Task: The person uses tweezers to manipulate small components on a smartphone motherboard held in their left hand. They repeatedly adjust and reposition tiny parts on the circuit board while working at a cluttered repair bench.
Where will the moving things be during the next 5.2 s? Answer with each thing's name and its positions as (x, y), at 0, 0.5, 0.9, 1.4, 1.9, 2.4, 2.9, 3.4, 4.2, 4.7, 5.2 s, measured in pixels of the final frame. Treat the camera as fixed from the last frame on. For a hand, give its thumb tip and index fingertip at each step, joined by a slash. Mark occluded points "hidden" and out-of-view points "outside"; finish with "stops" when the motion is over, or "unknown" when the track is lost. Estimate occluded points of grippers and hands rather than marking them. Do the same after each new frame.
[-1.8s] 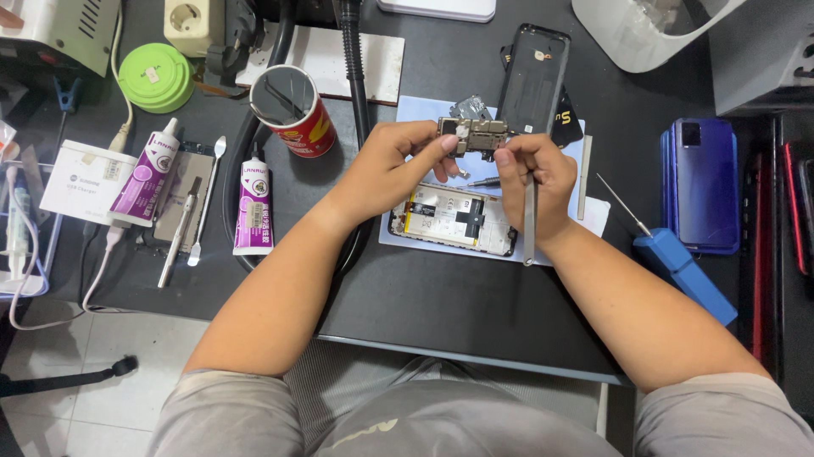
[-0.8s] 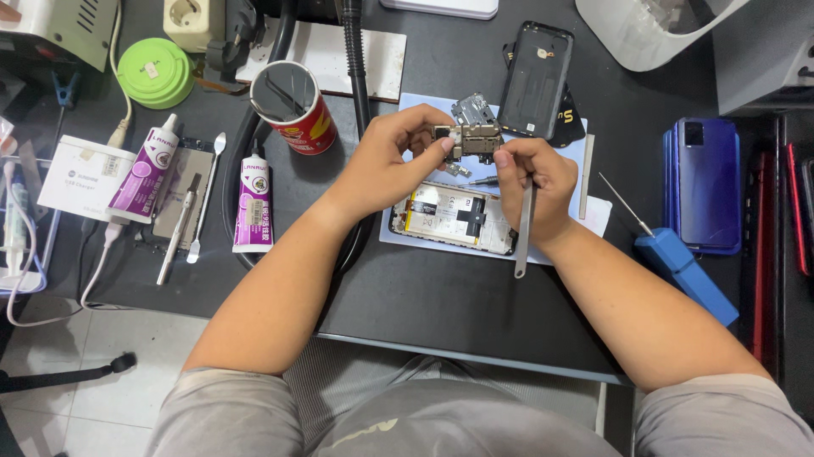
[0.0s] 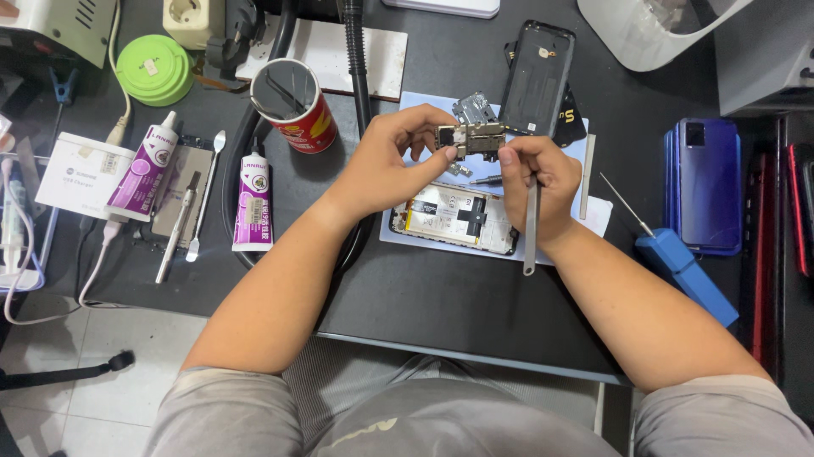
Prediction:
smartphone motherboard: (472, 138) (469, 145) (472, 141) (470, 147) (469, 152) (466, 154) (469, 152) (472, 146) (482, 162) (481, 168) (476, 145)
long metal tweezers: (532, 218) (523, 229) (534, 219) (525, 231) (525, 234) (522, 239) (529, 237) (534, 228) (535, 239) (524, 241) (535, 223)
left hand: (453, 157)/(458, 131) (450, 152)/(455, 141) (453, 160)/(460, 138) (454, 158)/(457, 144) (454, 161)/(455, 147) (451, 163)/(452, 151) (451, 166)/(454, 146) (464, 181)/(474, 124) (469, 196)/(482, 141) (474, 208)/(486, 152) (462, 152)/(474, 119)
right hand: (503, 150)/(506, 153) (499, 156)/(503, 160) (505, 152)/(508, 154) (499, 158)/(502, 162) (498, 161)/(503, 165) (494, 164)/(499, 167) (501, 161)/(504, 165) (505, 156)/(509, 161) (487, 182)/(512, 129) (483, 186)/(508, 139) (502, 158)/(513, 139)

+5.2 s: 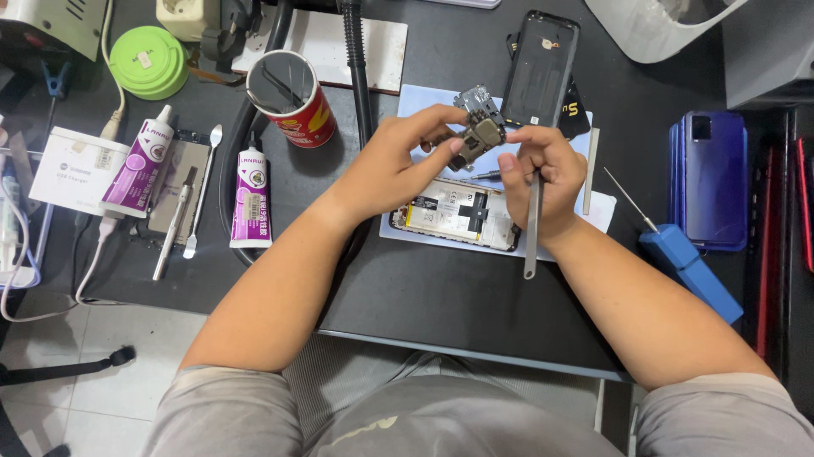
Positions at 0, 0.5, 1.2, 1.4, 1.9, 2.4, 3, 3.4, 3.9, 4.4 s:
smartphone motherboard: (476, 141) (459, 150) (456, 169) (456, 174) (455, 175) (453, 167) (445, 144) (441, 138) stops
long metal tweezers: (533, 220) (529, 217) (525, 225) (522, 227) (524, 225) (528, 225) (581, 199) (564, 183) (546, 180) (540, 182)
left hand: (461, 148)/(474, 116) (466, 166)/(470, 132) (461, 192)/(472, 154) (469, 203)/(475, 157) (470, 204)/(480, 150) (469, 197)/(478, 139) (459, 164)/(467, 113) (455, 158)/(459, 105) stops
right hand: (501, 154)/(512, 135) (498, 151)/(507, 134) (495, 156)/(499, 151) (495, 157)/(501, 160) (497, 154)/(500, 160) (500, 158)/(500, 151) (591, 154)/(544, 133) (512, 132)/(523, 134) (493, 139)/(497, 130) (490, 142)/(493, 130)

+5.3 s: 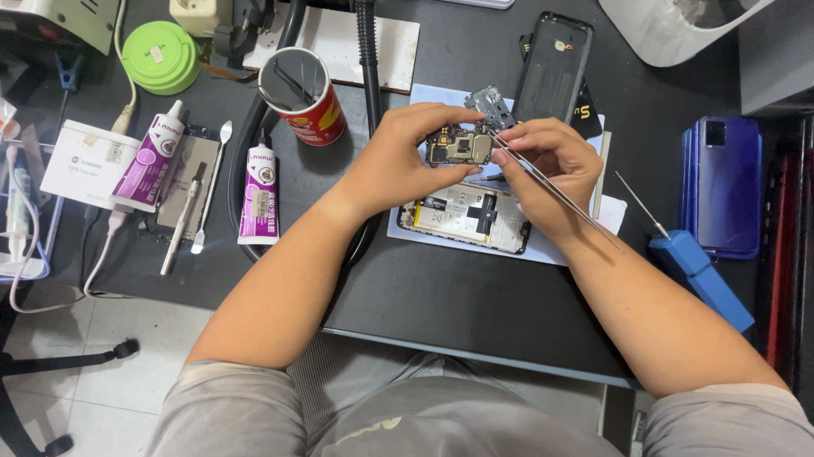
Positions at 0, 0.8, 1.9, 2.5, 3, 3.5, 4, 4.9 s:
left hand: (473, 171)/(481, 117) (475, 174)/(481, 118) (475, 175)/(479, 120) (477, 171)/(482, 117) (479, 169)/(488, 115) (471, 165)/(486, 118) (466, 175)/(480, 131) (463, 178)/(477, 134)
right hand: (500, 155)/(510, 147) (500, 154)/(512, 150) (500, 155)/(511, 153) (502, 153)/(516, 147) (504, 152)/(515, 148) (501, 156)/(513, 150) (497, 166)/(505, 159) (495, 169)/(503, 162)

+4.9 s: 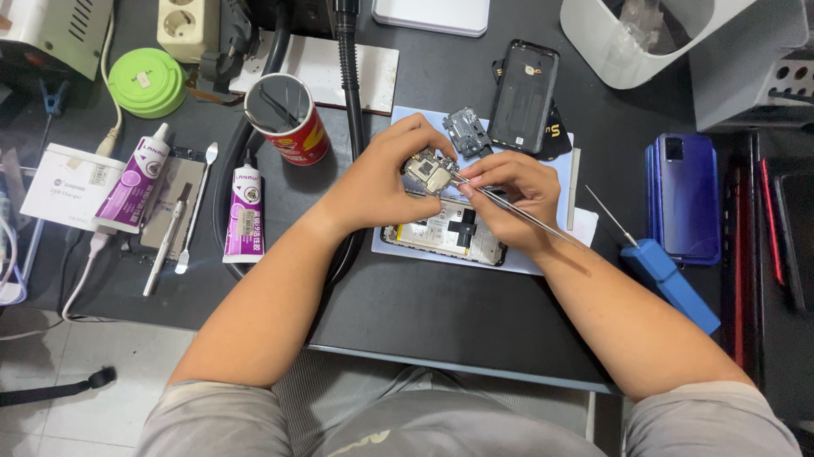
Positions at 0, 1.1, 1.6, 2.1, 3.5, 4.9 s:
long metal tweezers: (521, 213) (548, 199) (569, 186) (572, 183) (533, 200) (521, 195)
left hand: (436, 201)/(447, 159) (457, 201)/(443, 158) (457, 205)/(440, 159) (456, 205)/(440, 159) (456, 198)/(443, 155) (448, 187)/(452, 145)
right hand: (466, 191)/(473, 184) (488, 164)/(487, 158) (514, 159)/(492, 179) (510, 159)/(492, 178) (479, 162)/(482, 161) (480, 167)/(482, 161)

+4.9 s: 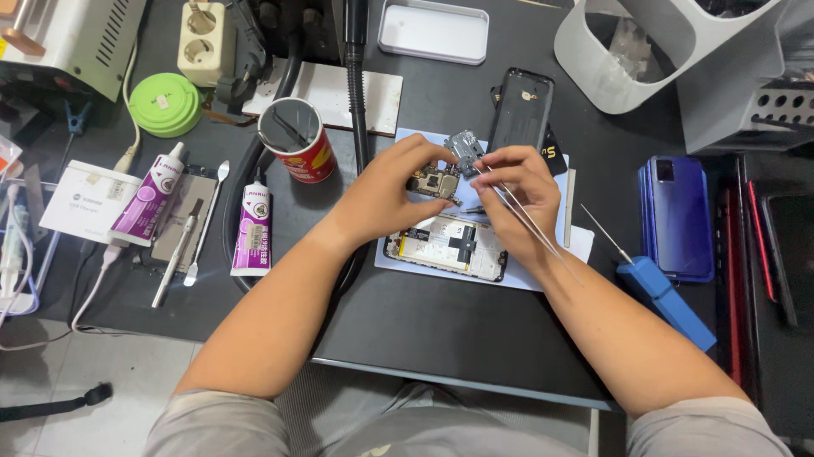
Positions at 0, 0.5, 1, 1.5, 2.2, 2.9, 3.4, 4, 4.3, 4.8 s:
smartphone motherboard: (432, 183) (431, 182) (432, 184) (435, 192) (434, 194) (435, 198) (437, 198) (432, 199) stops
long metal tweezers: (521, 213) (557, 204) (549, 204) (532, 218) (533, 216) (536, 224) (535, 222) (541, 222) (545, 222) (545, 217)
left hand: (447, 205)/(451, 163) (448, 205)/(447, 162) (447, 207)/(449, 164) (446, 211)/(453, 172) (439, 215)/(451, 177) (442, 219)/(451, 180) stops
right hand: (479, 185)/(481, 179) (501, 166)/(510, 155) (488, 179)/(492, 170) (474, 195)/(478, 188) (473, 197)/(476, 190) (474, 201)/(477, 193) (474, 201)/(478, 193) (476, 196)/(478, 193) (481, 193)/(482, 190) (502, 184)/(495, 170)

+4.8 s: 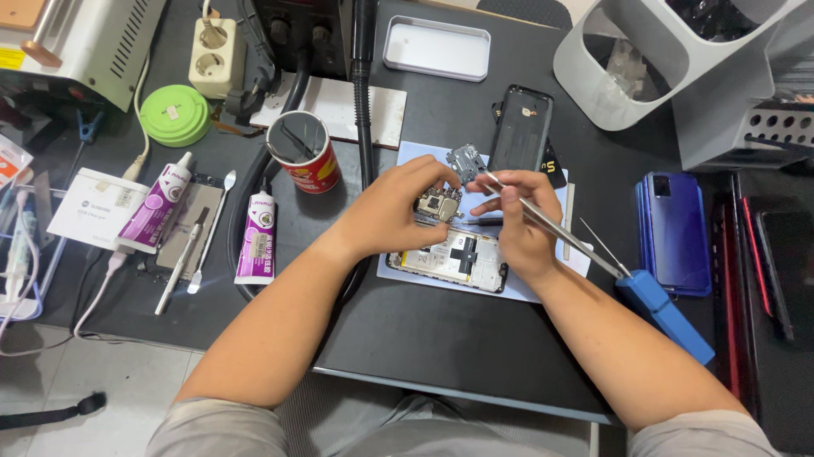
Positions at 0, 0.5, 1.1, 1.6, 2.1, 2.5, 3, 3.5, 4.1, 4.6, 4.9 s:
long metal tweezers: (551, 223) (558, 222) (551, 229) (536, 235) (528, 242) (526, 246) (529, 242) (528, 245) (553, 247) (554, 239) (553, 238)
right hand: (507, 190)/(500, 176) (520, 186)/(506, 173) (498, 190)/(499, 172) (479, 198)/(476, 189) (479, 200)/(476, 190) (479, 200)/(473, 190) (479, 198)/(477, 179) (479, 200)/(474, 188) (504, 203)/(480, 204) (503, 194)/(487, 195) (502, 196)/(486, 199)

